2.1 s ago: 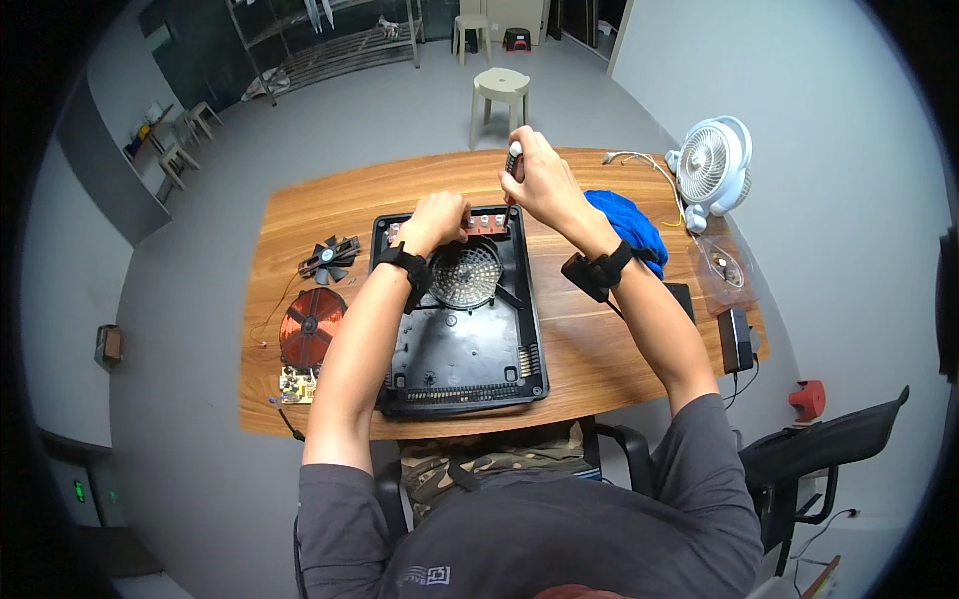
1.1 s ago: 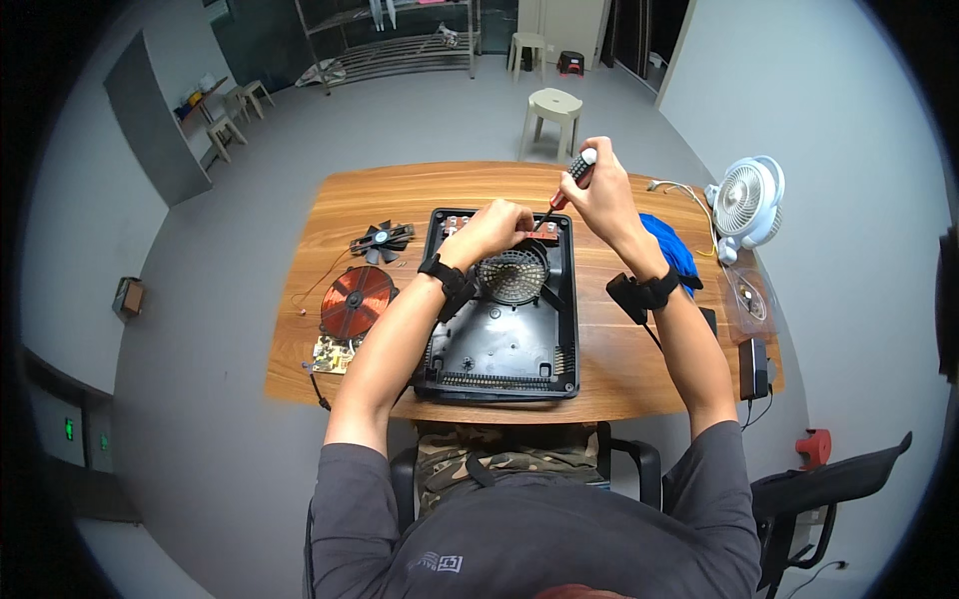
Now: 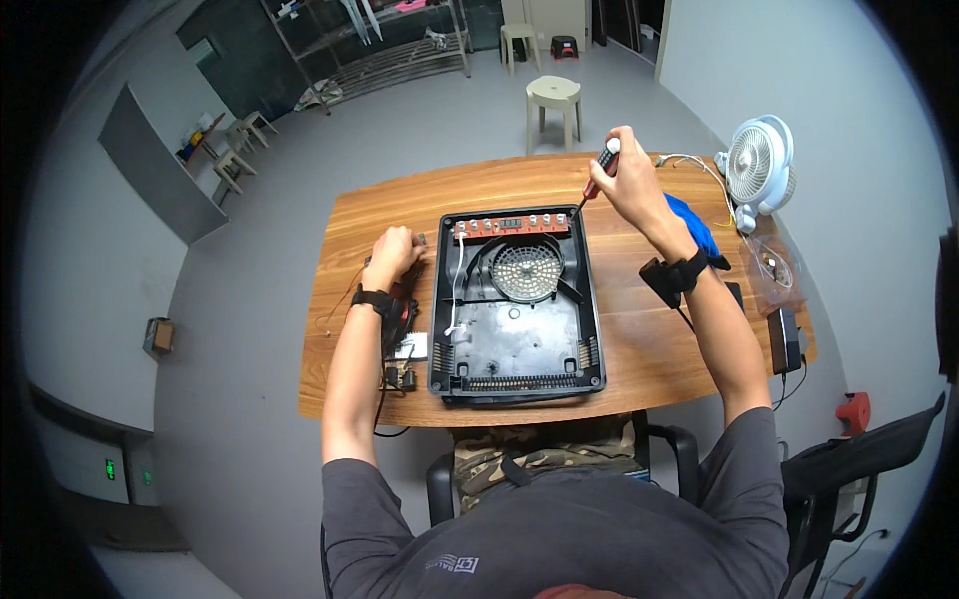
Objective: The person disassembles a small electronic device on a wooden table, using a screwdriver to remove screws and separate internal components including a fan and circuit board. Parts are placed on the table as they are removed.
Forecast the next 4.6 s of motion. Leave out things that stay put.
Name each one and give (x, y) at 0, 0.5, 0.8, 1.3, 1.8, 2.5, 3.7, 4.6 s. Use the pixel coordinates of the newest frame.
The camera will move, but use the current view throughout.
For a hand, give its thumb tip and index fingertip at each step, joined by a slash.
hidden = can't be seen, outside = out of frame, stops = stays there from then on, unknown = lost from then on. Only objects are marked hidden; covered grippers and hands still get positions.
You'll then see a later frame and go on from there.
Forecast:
red and black screwdriver: (595, 183) (589, 176) (578, 182) (578, 181) (576, 180) (576, 179) (562, 182) (560, 185)
left hand: (424, 250)/(420, 247) (525, 232)/(526, 214) (518, 235)/(524, 220) stops
right hand: (595, 162)/(612, 143) (584, 160)/(597, 143) (571, 167)/(586, 145) (569, 164)/(584, 145) (567, 162)/(584, 143) (567, 163)/(583, 142) (537, 165)/(552, 161) (536, 162)/(548, 153)

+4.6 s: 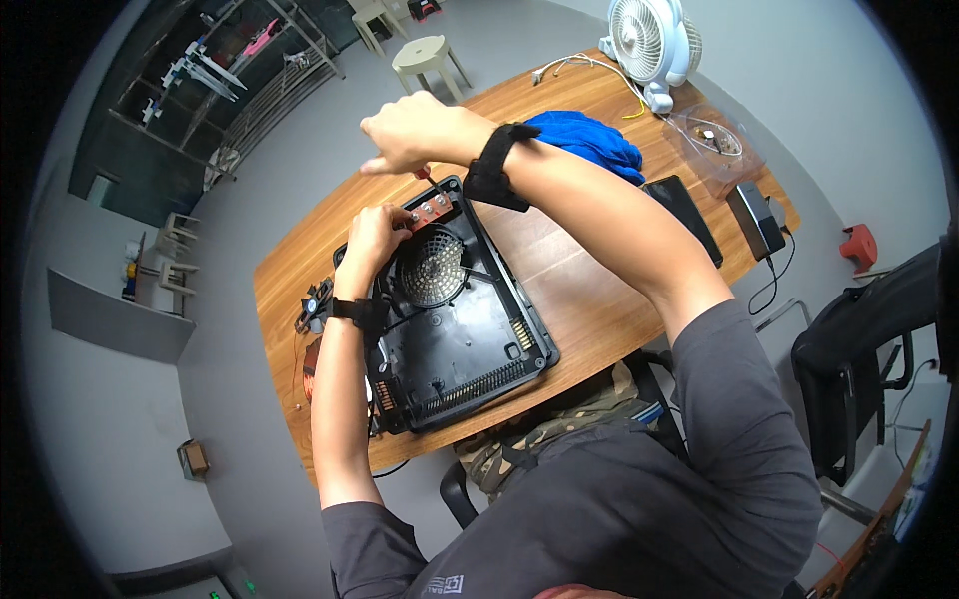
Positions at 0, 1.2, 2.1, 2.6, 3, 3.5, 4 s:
right hand: (380, 162)/(390, 143) (396, 145)/(401, 140) (388, 163)/(394, 137) (392, 155)/(404, 126) (396, 152)/(397, 117) stops

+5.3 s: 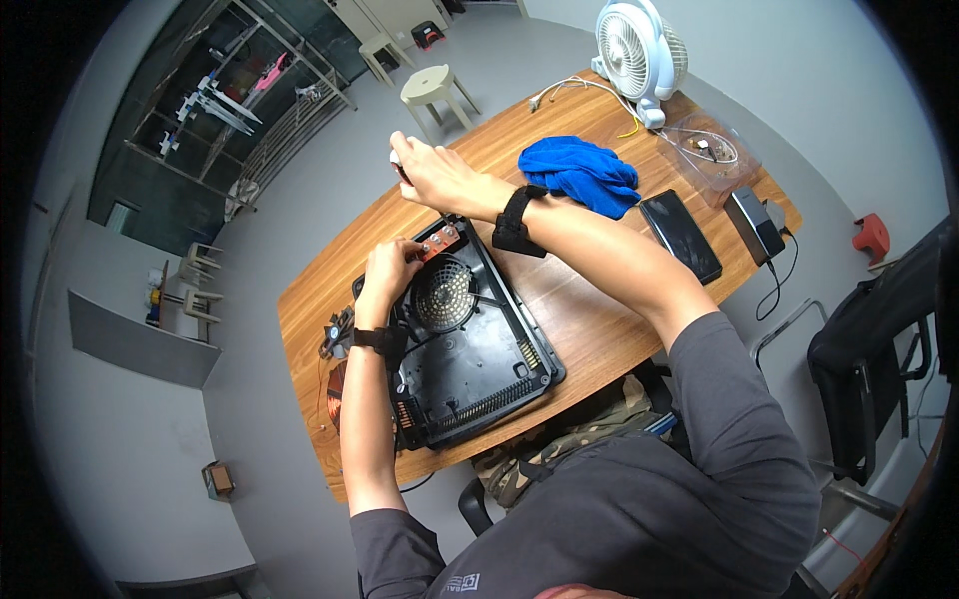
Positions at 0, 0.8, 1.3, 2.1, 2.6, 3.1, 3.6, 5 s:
red and black screwdriver: (420, 189) (420, 189) (420, 192) (418, 192) (421, 187) (420, 189) (424, 184) (526, 230)
left hand: (418, 266)/(420, 248) (419, 265)/(420, 248) (418, 265)/(420, 249) (418, 266)/(420, 250) (419, 265)/(420, 249) (420, 267)/(419, 249) (442, 236)/(430, 223) (363, 323)/(360, 319)
right hand: (402, 178)/(403, 152) (400, 181)/(402, 153) (401, 181)/(399, 156) (401, 186)/(396, 162) (404, 182)/(395, 155) (404, 188)/(393, 156) (406, 182)/(400, 150) (506, 195)/(521, 177)

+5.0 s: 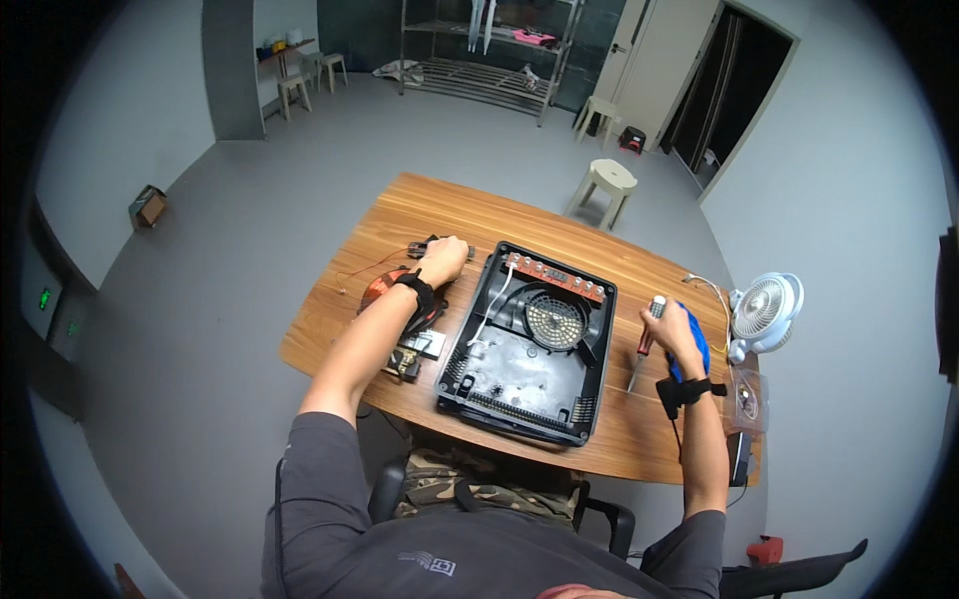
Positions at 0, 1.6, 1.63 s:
red and black screwdriver: (646, 341) (621, 363) (621, 363)
left hand: (455, 265)/(454, 261) (517, 266)/(521, 256) (517, 263)/(521, 253)
right hand: (644, 309)/(657, 309) (587, 297)/(596, 282) (589, 293)/(598, 279)

